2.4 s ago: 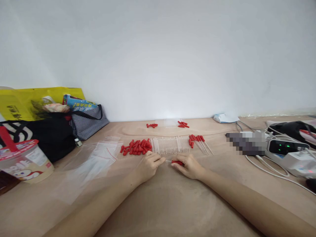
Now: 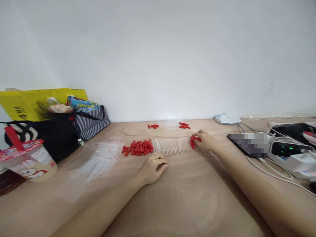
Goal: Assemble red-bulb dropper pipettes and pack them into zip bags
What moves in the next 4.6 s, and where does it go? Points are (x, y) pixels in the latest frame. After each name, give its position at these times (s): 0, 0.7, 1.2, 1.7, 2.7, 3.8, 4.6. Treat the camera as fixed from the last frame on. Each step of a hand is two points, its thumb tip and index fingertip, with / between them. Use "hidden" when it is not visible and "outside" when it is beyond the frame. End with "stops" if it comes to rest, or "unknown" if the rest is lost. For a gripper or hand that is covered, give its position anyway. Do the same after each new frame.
red rubber bulb: (193, 138) (187, 132) (161, 155) (162, 159) (162, 158) (162, 160) (164, 162)
clear glass pipette tube: hidden hidden hidden (179, 145) (172, 157) (171, 160) (172, 162)
left hand: (167, 165)/(169, 167) (167, 165)/(170, 166) (164, 158)/(164, 156) (165, 161)/(166, 160) (164, 161)/(165, 160) (164, 160)/(167, 163) (166, 163)/(167, 166)
right hand: (196, 140)/(192, 137) (188, 136)/(183, 126) (167, 157)/(167, 147) (178, 142)/(181, 142) (176, 160)/(173, 161) (176, 161)/(173, 162) (174, 162)/(173, 165)

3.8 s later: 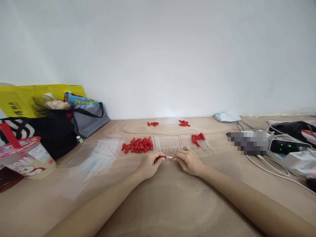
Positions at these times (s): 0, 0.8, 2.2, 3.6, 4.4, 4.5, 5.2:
red rubber bulb: (162, 157) (163, 160) (199, 137) hidden hidden hidden hidden
red rubber bulb: hidden hidden hidden (185, 144) (177, 157) stops
clear glass pipette tube: hidden hidden hidden (163, 141) (167, 155) stops
left hand: (164, 158)/(167, 160) (166, 160)/(167, 163) (162, 160)/(164, 159) (162, 141)/(159, 141) (162, 156)/(165, 156) (162, 156)/(165, 156) (160, 157)/(168, 156)
right hand: (176, 159)/(173, 160) (174, 160)/(173, 163) (198, 140)/(199, 141) (185, 148)/(184, 145) (176, 159)/(173, 159) stops

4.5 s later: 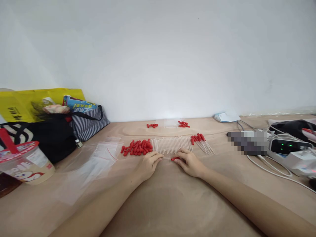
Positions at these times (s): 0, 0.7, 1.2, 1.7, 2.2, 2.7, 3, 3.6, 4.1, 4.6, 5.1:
red rubber bulb: (175, 159) (175, 158) (177, 160) (176, 161) (175, 152) (196, 131) (199, 137) hidden hidden hidden hidden
clear glass pipette tube: (166, 157) (167, 158) (167, 161) (168, 161) (166, 157) (199, 144) hidden hidden hidden hidden hidden
red rubber bulb: (192, 142) (192, 142) (192, 142) (192, 142) (192, 142) (192, 142) (192, 142) (193, 140) (194, 138) (196, 137) (174, 155)
clear glass pipette tube: hidden hidden hidden hidden hidden hidden hidden hidden hidden (156, 143) (164, 156)
left hand: (161, 158)/(165, 159) (160, 160)/(168, 158) (161, 161)/(170, 160) (162, 162)/(172, 161) (165, 158)/(167, 159) (155, 152)/(155, 151) (155, 152)/(152, 150) (153, 147)/(151, 144) (154, 142)/(150, 141) (157, 141)/(152, 141) (160, 158)/(162, 157)
right hand: (176, 160)/(172, 161) (174, 161)/(170, 161) (174, 163)/(173, 164) (172, 164)/(171, 165) (171, 158)/(172, 155) (194, 135)/(194, 134) (196, 138)/(198, 137) (192, 141)/(192, 139) (192, 140)/(193, 139) (194, 138)/(192, 134) (173, 158)/(172, 153)

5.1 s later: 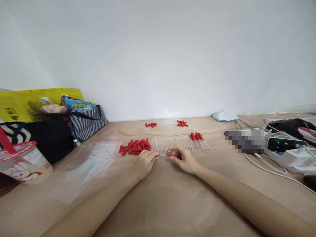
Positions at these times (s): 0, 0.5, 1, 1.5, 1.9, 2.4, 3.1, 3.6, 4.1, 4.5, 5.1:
red rubber bulb: (171, 154) (171, 156) (171, 157) (173, 160) (172, 161) (171, 161) (171, 159) (179, 136) (198, 133) (199, 135) hidden
clear glass pipette tube: (162, 155) (163, 155) (164, 156) (165, 160) (165, 161) (164, 161) (163, 161) (170, 145) (203, 145) (205, 146) hidden
left hand: (158, 157)/(160, 156) (159, 158)/(162, 157) (158, 158)/(164, 157) (160, 161)/(166, 160) (161, 163)/(167, 162) (162, 163)/(167, 163) (163, 161)/(163, 165) (162, 160)/(163, 153) (158, 159)/(159, 157) stops
right hand: (171, 157)/(170, 153) (171, 159)/(169, 160) (170, 161)/(168, 162) (170, 162)/(169, 164) (168, 164)/(167, 165) (167, 164)/(167, 165) (167, 162)/(165, 162) (177, 138)/(178, 141) (196, 135)/(201, 134) (195, 136)/(199, 139) (187, 142)/(190, 144)

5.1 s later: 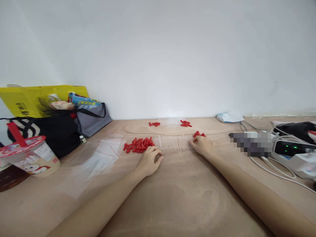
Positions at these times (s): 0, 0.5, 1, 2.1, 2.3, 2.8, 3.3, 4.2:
clear glass pipette tube: hidden (190, 145) (190, 145) (173, 152) (173, 151) (177, 151) (176, 151) (172, 157)
red rubber bulb: hidden hidden hidden (142, 138) (141, 134) (159, 161) (163, 154) (163, 156)
left hand: (162, 157)/(163, 156) (162, 157)/(163, 157) (162, 157)/(163, 157) (148, 137)/(147, 138) (147, 132)/(146, 133) (154, 165)/(158, 159) (163, 155)/(166, 155) (165, 158)/(168, 159)
right hand: (190, 142)/(194, 144) (191, 143)/(195, 146) (190, 141)/(195, 147) (177, 156)/(180, 158) (177, 155)/(180, 157) (182, 155)/(179, 155) (181, 155)/(178, 156) (177, 160)/(175, 161)

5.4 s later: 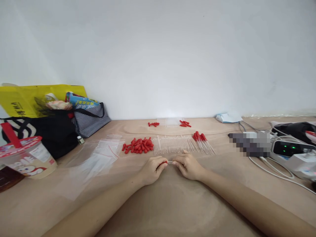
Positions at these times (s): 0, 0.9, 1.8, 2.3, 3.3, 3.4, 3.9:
clear glass pipette tube: (171, 162) (172, 162) (197, 144) hidden hidden hidden hidden
red rubber bulb: (164, 162) (163, 162) (191, 135) stops
left hand: (167, 164)/(168, 168) (166, 165)/(170, 163) (163, 163)/(165, 154) (164, 164)/(165, 161) (155, 144)/(152, 144) (154, 143)/(152, 143) (151, 145)/(150, 144)
right hand: (174, 163)/(173, 166) (175, 163)/(175, 165) (195, 140)/(193, 139) (195, 143)/(196, 144) (181, 155)/(184, 157) stops

